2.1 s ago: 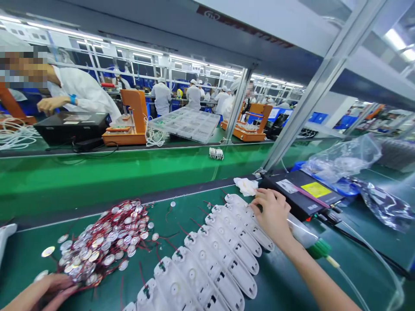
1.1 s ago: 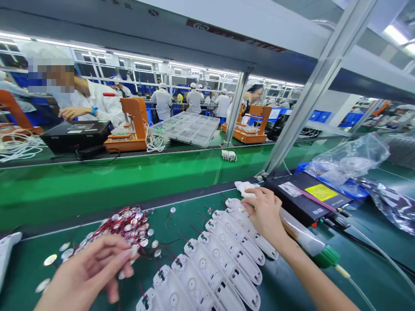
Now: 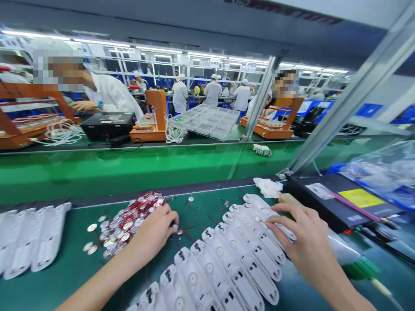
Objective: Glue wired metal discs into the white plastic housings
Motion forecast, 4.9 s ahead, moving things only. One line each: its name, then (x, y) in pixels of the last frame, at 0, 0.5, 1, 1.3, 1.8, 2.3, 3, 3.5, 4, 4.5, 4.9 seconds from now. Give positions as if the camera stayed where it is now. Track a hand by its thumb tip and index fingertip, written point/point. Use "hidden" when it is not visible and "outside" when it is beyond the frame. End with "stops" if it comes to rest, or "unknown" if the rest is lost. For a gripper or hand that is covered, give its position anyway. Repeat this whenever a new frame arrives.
wired metal disc: hidden hidden hidden (173, 213) (224, 257) (252, 226) (240, 230) (240, 229) hidden hidden hidden
wired metal disc: (191, 199) (191, 199) (191, 199) (191, 199) (191, 199) hidden hidden (227, 203) (241, 229) (242, 228) (239, 230)
left hand: (174, 222)/(176, 225) (171, 207)/(168, 207) (171, 208)/(170, 207) (176, 209)/(176, 208) (220, 254)/(222, 257) (189, 198)/(189, 197) (188, 192)/(191, 195) (201, 212)/(201, 214) (235, 239)/(240, 240) (227, 204)/(230, 202) (192, 192)/(194, 195)
right hand: (269, 221)/(267, 224) (269, 216)/(268, 221) (270, 217)/(267, 222) (268, 216)/(260, 220) (238, 260)/(229, 257) (260, 230)/(258, 230) (248, 229)/(246, 233) (247, 228)/(240, 229) (250, 243)/(246, 246) (287, 221)/(284, 224) (256, 216)/(254, 222)

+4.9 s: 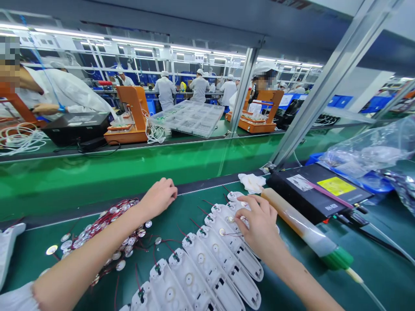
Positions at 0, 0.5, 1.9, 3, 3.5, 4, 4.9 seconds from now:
wired metal disc: (158, 240) hidden (181, 294) (203, 258) stops
wired metal disc: hidden hidden hidden hidden (170, 271) (178, 274) (190, 279)
left hand: (174, 196)/(176, 199) (160, 234)/(166, 231) (162, 288)/(170, 284) (136, 212)/(144, 213) (164, 270)/(167, 271) (130, 269)/(137, 262) (75, 246)/(88, 233)
right hand: (238, 215)/(237, 222) (237, 214)/(234, 223) (194, 284)/(198, 276) (213, 256)/(209, 262) (185, 289)/(180, 261) unknown

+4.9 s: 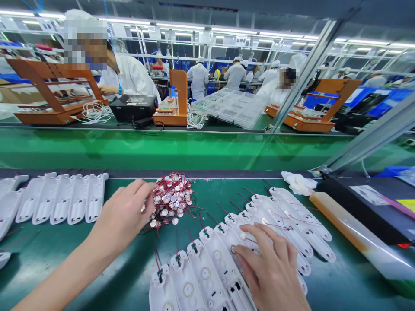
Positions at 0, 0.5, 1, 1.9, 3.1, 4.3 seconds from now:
wired metal disc: (143, 207) (206, 249) (232, 251) (217, 256) stops
wired metal disc: hidden hidden hidden (132, 195) (215, 274) hidden
left hand: (149, 195)/(155, 189) (205, 242)/(209, 237) (153, 213)/(156, 214) (130, 198)/(134, 196) (136, 218)/(134, 218) (184, 293)/(188, 292)
right hand: (243, 251)/(235, 251) (221, 262)/(218, 233) (239, 261)/(238, 255) (229, 256)/(220, 255) (229, 273)/(228, 275) unknown

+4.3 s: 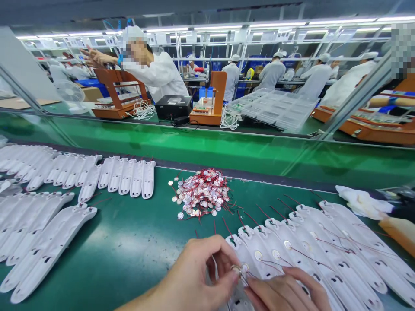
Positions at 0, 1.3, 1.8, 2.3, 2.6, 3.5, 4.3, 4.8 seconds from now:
wired metal disc: (236, 271) hidden hidden hidden (227, 278) (227, 278) hidden hidden
wired metal disc: hidden hidden hidden (234, 278) (222, 294) (210, 292) (210, 289) hidden

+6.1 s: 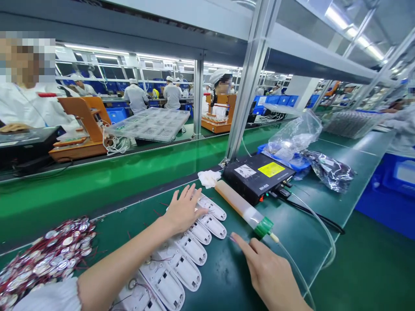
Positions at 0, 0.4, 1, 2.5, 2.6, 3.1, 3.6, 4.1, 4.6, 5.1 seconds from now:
thin pink-handled tool: (232, 238) (229, 238) (227, 237) (209, 248) (207, 247) (228, 225) (226, 221) (225, 222) (201, 278) (198, 273)
right hand: (255, 250)/(235, 234) (252, 248)/(234, 233) (251, 249)/(233, 234) (234, 260)/(215, 241) (236, 261)/(215, 242) (247, 240)/(232, 223) (247, 232)/(230, 218) (247, 232)/(231, 218) (231, 288)/(211, 264) (234, 284)/(209, 261)

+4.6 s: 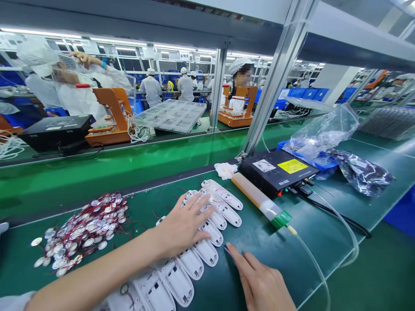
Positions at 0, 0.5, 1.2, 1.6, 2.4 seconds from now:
thin pink-handled tool: (226, 249) (224, 245) (219, 265) (212, 277) (203, 280)
left hand: (213, 234)/(217, 207) (200, 244)/(212, 226) (202, 244)/(211, 225) (203, 246)/(212, 222) (191, 271)/(196, 254)
right hand: (247, 266)/(228, 244) (250, 263)/(226, 241) (243, 291)/(224, 264) (237, 304)/(219, 273) (222, 310)/(208, 277)

